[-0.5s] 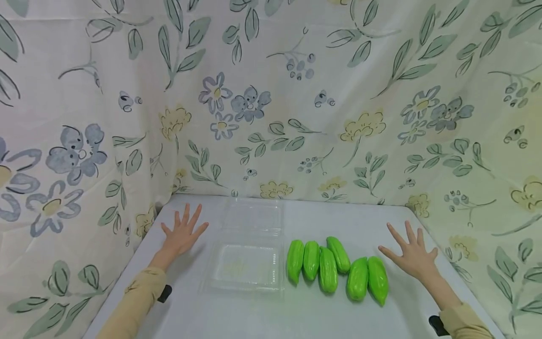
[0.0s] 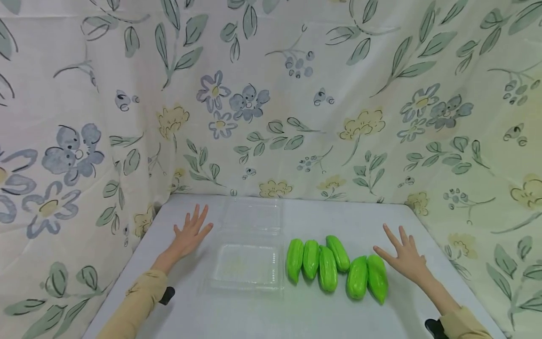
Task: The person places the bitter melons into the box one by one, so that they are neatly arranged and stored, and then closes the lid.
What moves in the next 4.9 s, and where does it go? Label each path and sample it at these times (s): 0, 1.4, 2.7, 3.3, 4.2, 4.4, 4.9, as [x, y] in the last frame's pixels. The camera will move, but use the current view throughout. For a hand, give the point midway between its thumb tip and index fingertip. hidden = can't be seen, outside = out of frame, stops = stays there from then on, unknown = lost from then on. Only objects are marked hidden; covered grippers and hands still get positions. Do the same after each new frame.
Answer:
left hand: [207, 215] [219, 224] [224, 230] stops
right hand: [382, 238] [383, 252] unknown

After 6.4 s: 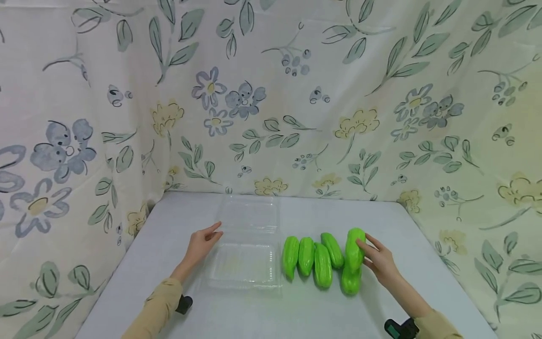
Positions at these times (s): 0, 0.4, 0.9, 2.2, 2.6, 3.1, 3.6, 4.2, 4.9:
green bitter melon: [355, 250] [349, 246] [332, 242] [305, 242] [295, 241] [283, 241] [272, 239] [253, 247] [237, 255]
right hand: [363, 238] [355, 235] [340, 231] [312, 231] [301, 229] [289, 228] [276, 228] [258, 235] [241, 244]

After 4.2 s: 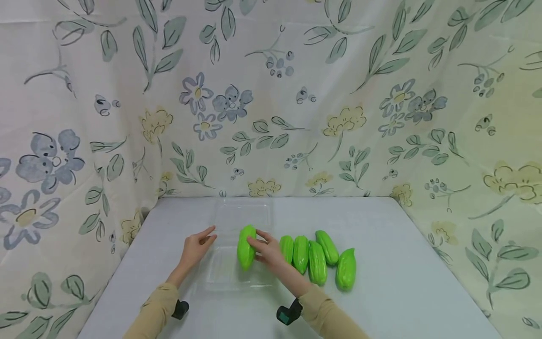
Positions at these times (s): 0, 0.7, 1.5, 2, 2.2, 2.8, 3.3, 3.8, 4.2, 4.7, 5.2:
green bitter melon: [246, 248] [231, 257] [221, 261] [215, 262] stops
right hand: [251, 236] [234, 246] [223, 248] [219, 252] [218, 253] [218, 254] [218, 254] [222, 254] [224, 254] [230, 248] [237, 244]

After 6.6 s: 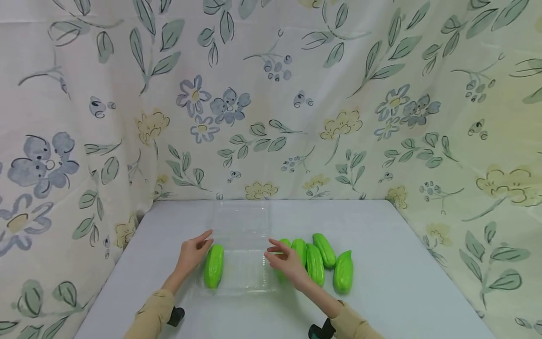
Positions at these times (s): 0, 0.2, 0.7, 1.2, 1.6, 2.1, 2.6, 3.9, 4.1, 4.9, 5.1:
right hand: [267, 248] [273, 247] [289, 248] [304, 247] [322, 241] [344, 237] [350, 245] [343, 261] stops

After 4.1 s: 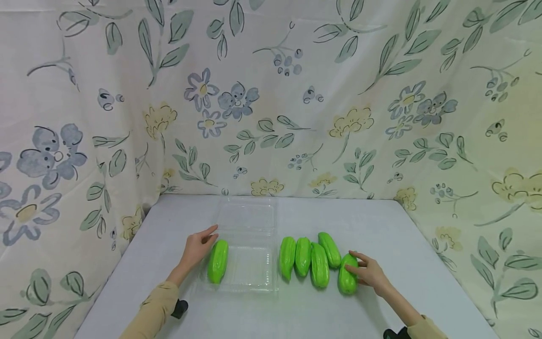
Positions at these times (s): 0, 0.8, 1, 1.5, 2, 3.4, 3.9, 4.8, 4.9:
green bitter melon: [348, 274] [348, 274] [348, 274] [347, 274] [347, 273] [354, 259] [350, 255] [342, 251] [341, 251]
right hand: [349, 262] [349, 262] [349, 262] [349, 262] [351, 261] [358, 247] [356, 245] [348, 240] [347, 241]

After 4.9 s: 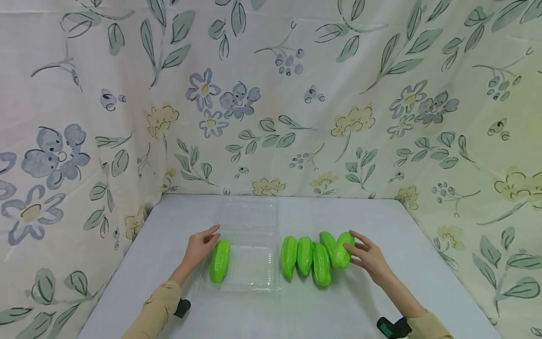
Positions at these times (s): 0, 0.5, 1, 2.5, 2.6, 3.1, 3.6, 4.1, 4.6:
green bitter melon: [343, 250] [338, 251] [330, 251] [307, 250] [306, 249] [298, 249] [289, 249] [280, 252] [271, 254]
right hand: [348, 240] [343, 240] [335, 239] [312, 237] [310, 237] [303, 236] [293, 236] [284, 239] [273, 242]

